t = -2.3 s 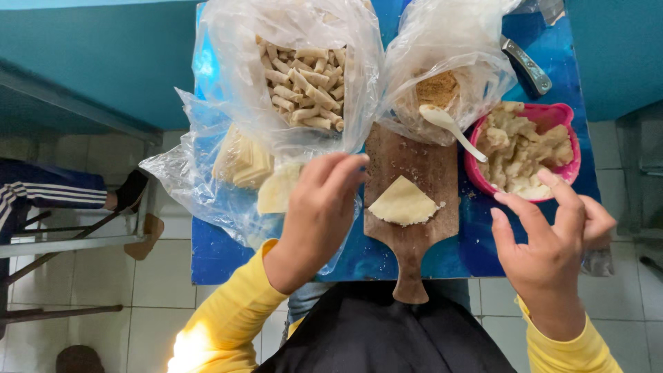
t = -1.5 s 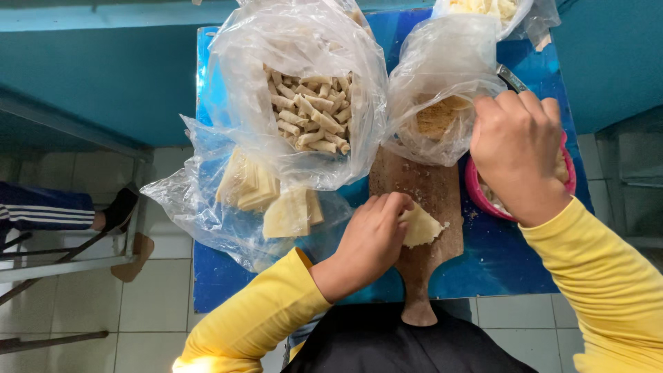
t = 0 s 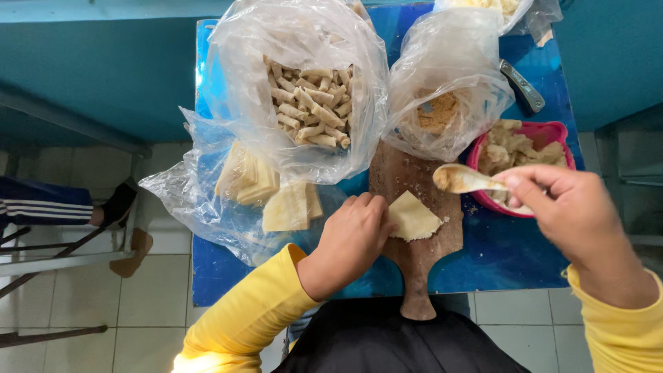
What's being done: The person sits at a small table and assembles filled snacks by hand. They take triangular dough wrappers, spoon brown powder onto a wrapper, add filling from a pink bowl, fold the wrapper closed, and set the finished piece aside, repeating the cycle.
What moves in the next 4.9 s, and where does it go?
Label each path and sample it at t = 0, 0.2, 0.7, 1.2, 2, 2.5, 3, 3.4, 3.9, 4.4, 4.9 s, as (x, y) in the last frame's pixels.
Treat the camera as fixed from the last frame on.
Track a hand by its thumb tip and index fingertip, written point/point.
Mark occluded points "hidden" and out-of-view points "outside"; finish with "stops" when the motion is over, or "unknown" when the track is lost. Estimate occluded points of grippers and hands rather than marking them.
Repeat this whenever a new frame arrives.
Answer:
white plastic spoon: (468, 180) (439, 214) (426, 225) (470, 116) (434, 123) stops
left hand: (393, 227)/(380, 216) (393, 226)/(383, 216) (389, 223)/(381, 217) (393, 224)/(386, 219) (395, 223)/(400, 205) (397, 225)/(394, 199) (396, 219)/(395, 197) (391, 219)/(393, 195) (392, 222)/(393, 216) stops
right hand: (508, 180)/(496, 176) (477, 215)/(469, 206) (474, 257)/(450, 233) (491, 145)/(487, 134) (514, 225)/(516, 212) (520, 228)/(534, 207) (470, 243)/(478, 217) (446, 240)/(435, 210) (450, 222)/(412, 199) (449, 218)/(409, 195) (446, 216)/(413, 193)

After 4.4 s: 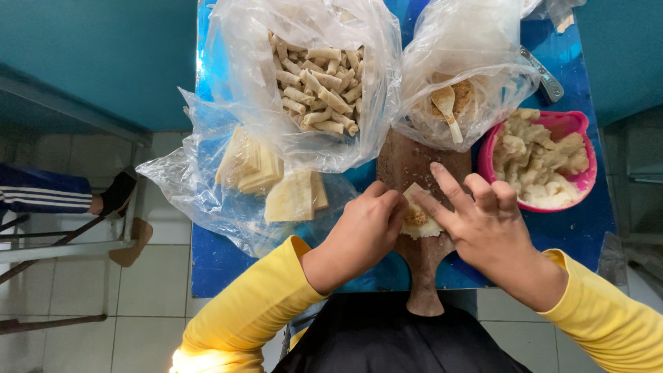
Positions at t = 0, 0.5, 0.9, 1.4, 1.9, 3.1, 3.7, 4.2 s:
left hand: (402, 213)/(401, 209) (400, 214)/(402, 209) (400, 215)/(402, 207) (399, 215)/(400, 207) (399, 214)/(400, 209) (403, 228)/(423, 203) (408, 232)/(412, 229) (410, 217)/(407, 212)
right hand: (460, 210)/(418, 186) (457, 208)/(422, 184) (477, 218)/(440, 191) (479, 249)/(436, 229) (484, 245)/(449, 217) (433, 229)/(441, 210) (435, 240)/(426, 222) (425, 216)/(432, 216)

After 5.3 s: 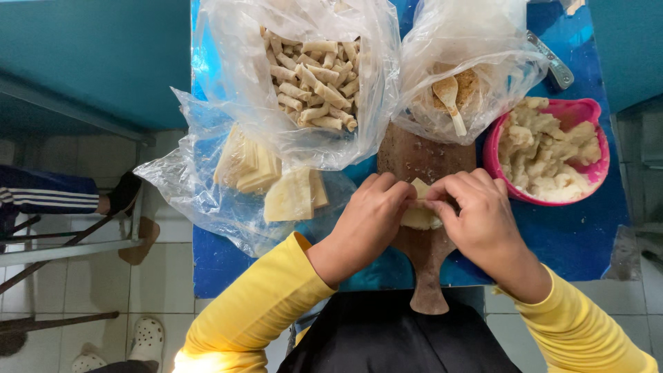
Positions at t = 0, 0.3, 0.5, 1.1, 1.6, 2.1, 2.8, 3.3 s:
triangular dough wrapper: (420, 197) (419, 194) (419, 190) (419, 188) (420, 183) (425, 174) (429, 194) (400, 162)
left hand: (408, 204)/(411, 199) (400, 213)/(412, 206) (397, 210)/(409, 200) (397, 207)/(407, 196) (395, 205)/(411, 187) (402, 197)/(408, 168) (427, 200)/(426, 187) (379, 177)/(382, 158)
right hand: (432, 204)/(434, 198) (431, 210)/(428, 201) (430, 200)/(426, 190) (432, 198)/(429, 191) (438, 200)/(421, 183) (448, 176)/(436, 149) (445, 207)/(440, 190) (489, 208)/(513, 193)

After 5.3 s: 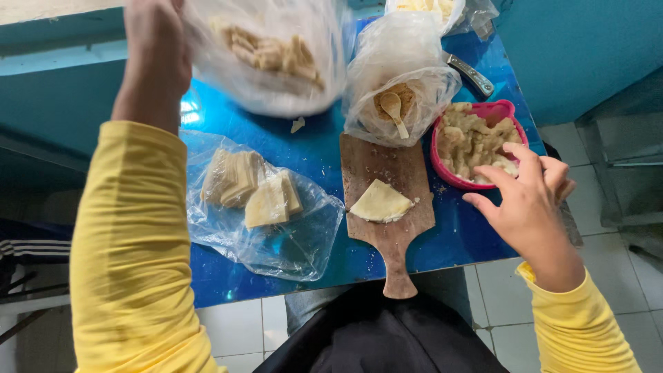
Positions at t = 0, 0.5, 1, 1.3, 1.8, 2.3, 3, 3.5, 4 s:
right hand: (466, 201)/(479, 174) (464, 194)/(467, 182) (478, 199)/(485, 176) (481, 199)/(482, 186) (473, 199)/(476, 182) (452, 203)/(448, 181) (415, 204)/(395, 183) (414, 195)/(385, 177) (415, 213)/(384, 191)

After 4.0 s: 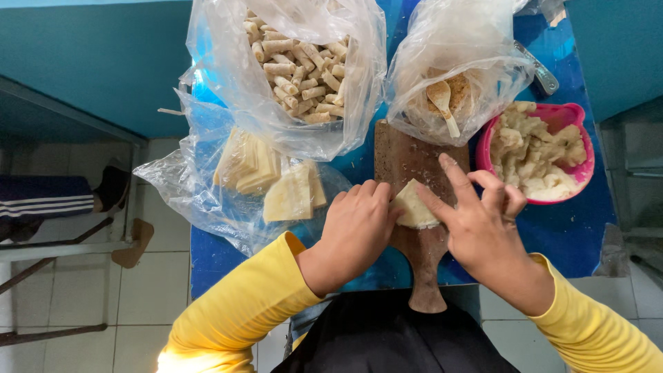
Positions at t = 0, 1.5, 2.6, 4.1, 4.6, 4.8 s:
white plastic spoon: (443, 104) (451, 87) (460, 92) (465, 170) (443, 203) (443, 204)
right hand: (450, 220)/(419, 192) (463, 99)/(466, 85) (501, 92)/(492, 89) (518, 182)/(506, 174) (488, 225)/(480, 208) (490, 227)/(481, 210)

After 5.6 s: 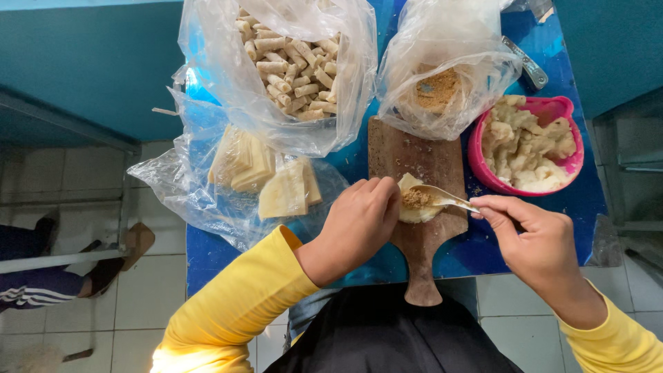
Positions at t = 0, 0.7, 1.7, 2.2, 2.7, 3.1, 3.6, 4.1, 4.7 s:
white plastic spoon: (438, 198) (463, 166) (451, 108) stops
left hand: (394, 202)/(392, 197) (399, 201)/(401, 182) (401, 209)/(405, 199) (399, 212)/(410, 200) (395, 216)/(408, 207) (395, 213)/(405, 206) (407, 217)/(404, 204) (408, 210)/(404, 204) (407, 198)/(401, 195)
right hand: (484, 210)/(478, 197) (513, 167)/(504, 158) (438, 207)/(440, 200) (427, 207)/(430, 192) (428, 204)/(435, 193) (448, 211)/(441, 197) (423, 205)/(424, 200) (422, 209)/(423, 201) (419, 200)/(427, 199)

